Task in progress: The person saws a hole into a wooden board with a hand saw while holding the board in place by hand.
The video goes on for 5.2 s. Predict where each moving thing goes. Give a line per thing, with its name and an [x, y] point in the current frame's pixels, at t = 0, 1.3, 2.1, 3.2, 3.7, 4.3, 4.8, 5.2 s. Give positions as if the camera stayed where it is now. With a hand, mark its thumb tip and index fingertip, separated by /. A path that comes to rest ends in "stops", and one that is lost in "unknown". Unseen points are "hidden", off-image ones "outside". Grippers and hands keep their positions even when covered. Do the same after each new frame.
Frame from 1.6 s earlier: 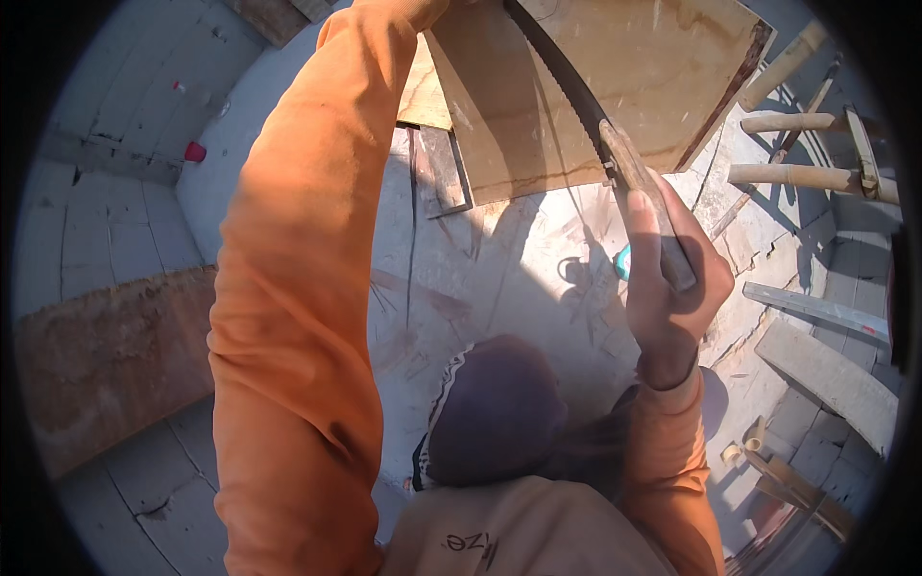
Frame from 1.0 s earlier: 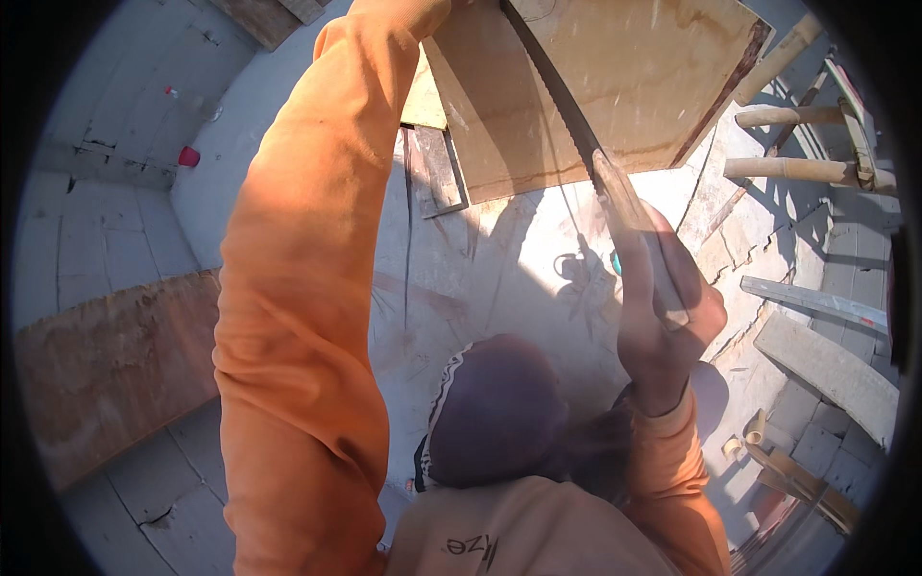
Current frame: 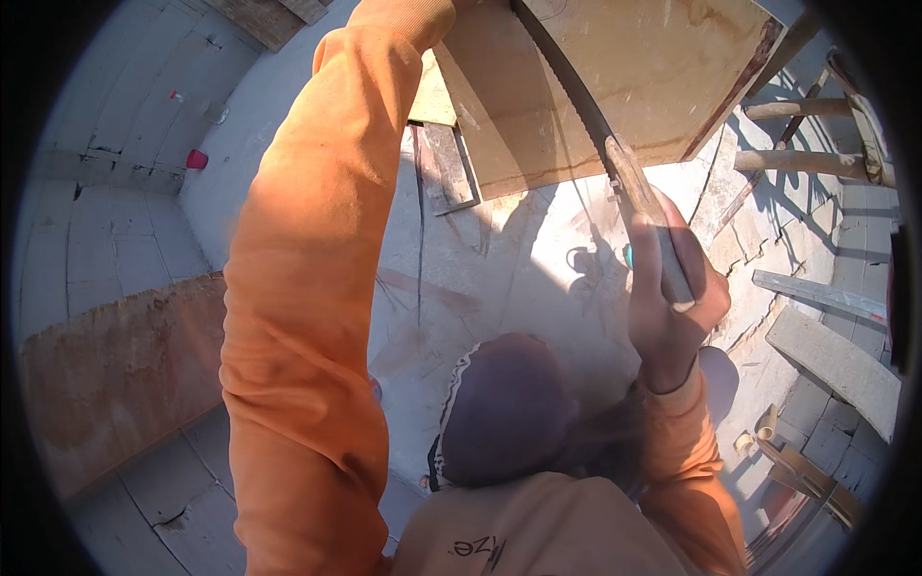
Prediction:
hand saw with wooden handle: [605, 137] [681, 180] [663, 176] [650, 168] [649, 207] [662, 202] [672, 213] [673, 201]
left hand: outside [499, 8]/outside outside outside outside outside outside outside
right hand: [640, 223]/[656, 190] [686, 290]/[695, 263] [651, 286]/[668, 253] [638, 276]/[669, 243] [633, 309]/[669, 279] [644, 310]/[679, 278] [654, 307]/[691, 276] [663, 306]/[692, 271]

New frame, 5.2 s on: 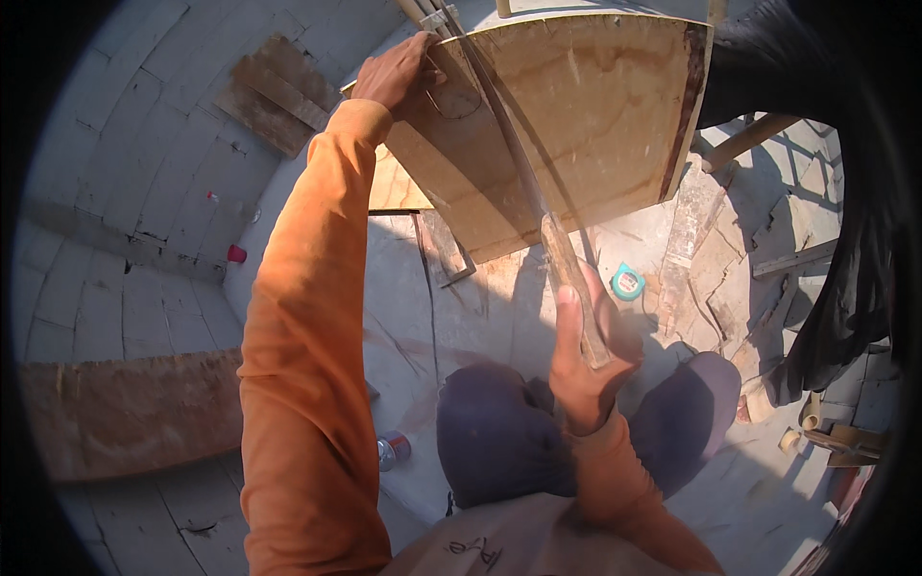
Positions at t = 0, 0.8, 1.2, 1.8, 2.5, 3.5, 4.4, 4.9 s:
hand saw with wooden handle: [542, 207] [528, 178] [544, 211] [511, 120] [513, 154] [554, 230] [550, 203] [556, 228]
left hand: [437, 73]/[434, 39] [451, 80]/[434, 46] [451, 82]/[435, 41] [455, 81]/[441, 44] [441, 80]/[427, 39] stops
right hand: [564, 289]/[581, 254] [545, 267]/[563, 232] [554, 273]/[578, 244] [535, 187]/[555, 158] [536, 235]/[554, 205] [569, 287]/[587, 257] [576, 272]/[588, 244] [576, 292]/[594, 261]

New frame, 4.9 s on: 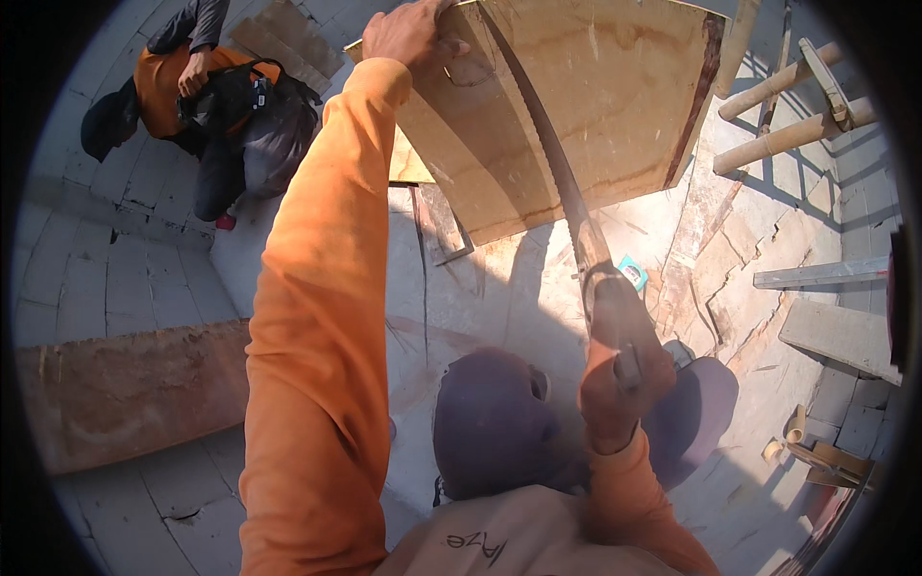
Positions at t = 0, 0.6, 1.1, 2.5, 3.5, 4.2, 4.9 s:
hand saw with wooden handle: [579, 217] [570, 148] [547, 92] [558, 138] [542, 75] [544, 136] [554, 101]
right hand: [596, 290]/[618, 258] [595, 236]/[610, 207] [571, 163]/[584, 140] [584, 220]/[602, 197] [568, 130]/[584, 100] [568, 215]/[589, 185] [580, 171]/[591, 144]

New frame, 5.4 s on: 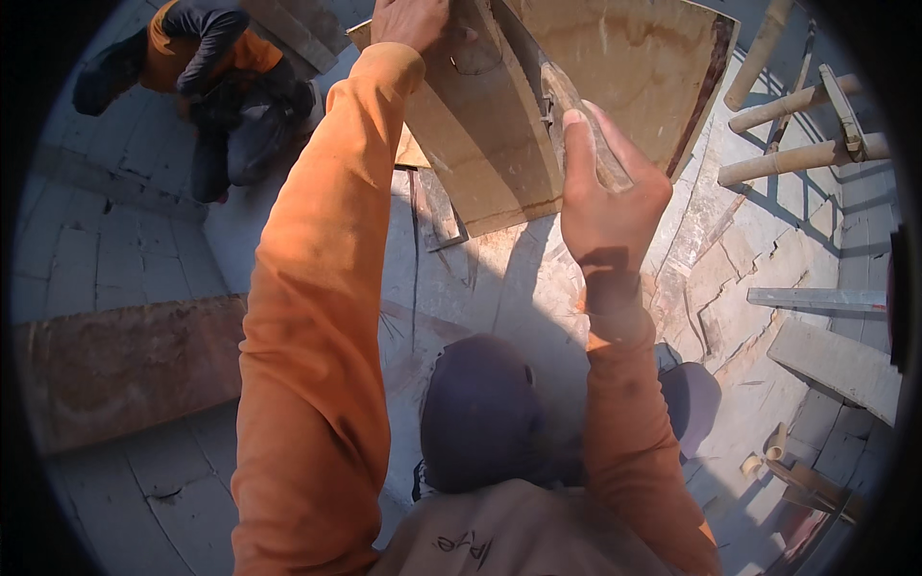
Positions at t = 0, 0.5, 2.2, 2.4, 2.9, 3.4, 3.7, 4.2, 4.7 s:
hand saw with wooden handle: [542, 65] [520, 47] [576, 221] [511, 52] [522, 59] [514, 72] [541, 97] [535, 108] [535, 91]
right hand: [573, 122]/[585, 104] [550, 90]/[562, 76] [589, 281]/[615, 250] [537, 112]/[551, 96] [537, 136]/[559, 113] [551, 141]/[565, 123] [562, 173]/[573, 152] [570, 187]/[586, 158] [567, 169]/[581, 143]

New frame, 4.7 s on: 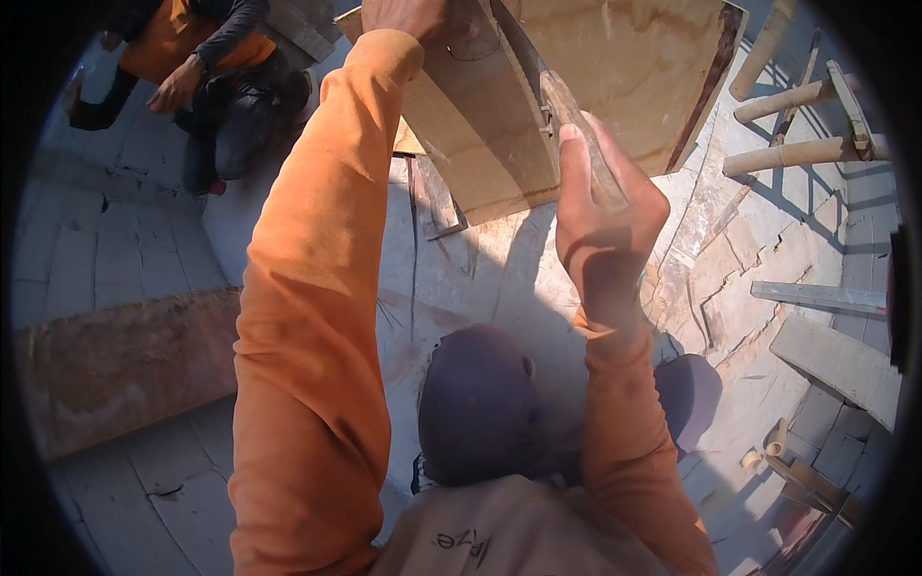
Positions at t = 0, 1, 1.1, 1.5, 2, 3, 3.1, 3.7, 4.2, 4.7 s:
hand saw with wooden handle: [540, 75] [539, 58] [526, 45] [543, 74] [539, 66] [529, 75] [561, 171] [564, 206] [554, 152] [563, 98]
right hand: [574, 158]/[590, 131] [574, 134]/[584, 106] [554, 118]/[567, 91] [546, 154]/[568, 127] [556, 148]/[580, 124] [559, 156]/[578, 132] [570, 247]/[593, 214] [567, 266]/[600, 236] [568, 229]/[593, 202] [570, 188]/[591, 161]

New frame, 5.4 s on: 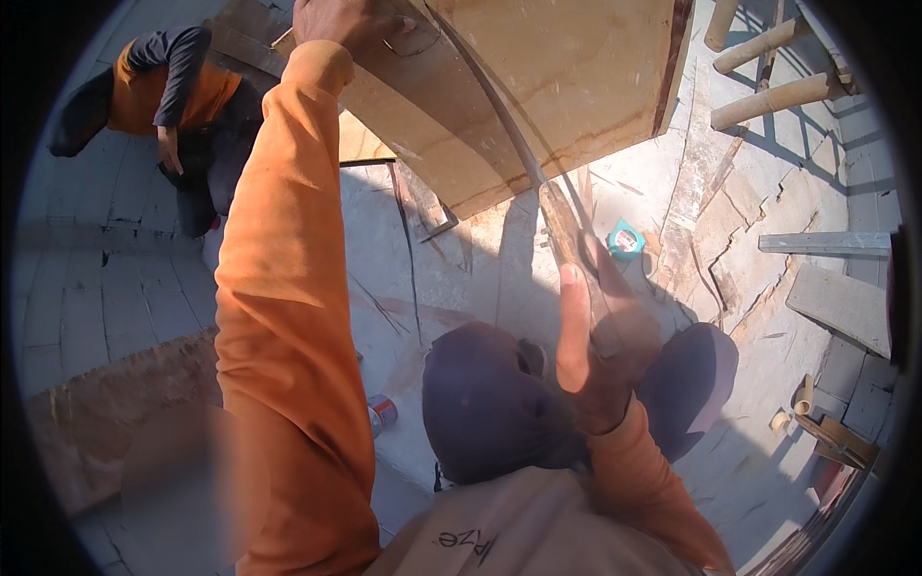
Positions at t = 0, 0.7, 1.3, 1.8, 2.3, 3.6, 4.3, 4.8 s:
hand saw with wooden handle: [539, 179] [476, 43] [543, 186] [522, 154] [496, 65] [502, 92] [521, 106] [501, 104]
right hand: [557, 240]/[574, 205] [510, 114]/[525, 92] [554, 249]/[575, 210] [541, 226]/[560, 183] [531, 155]/[550, 126] [554, 178]/[568, 149] [573, 200]/[584, 175] [551, 182]/[565, 158]

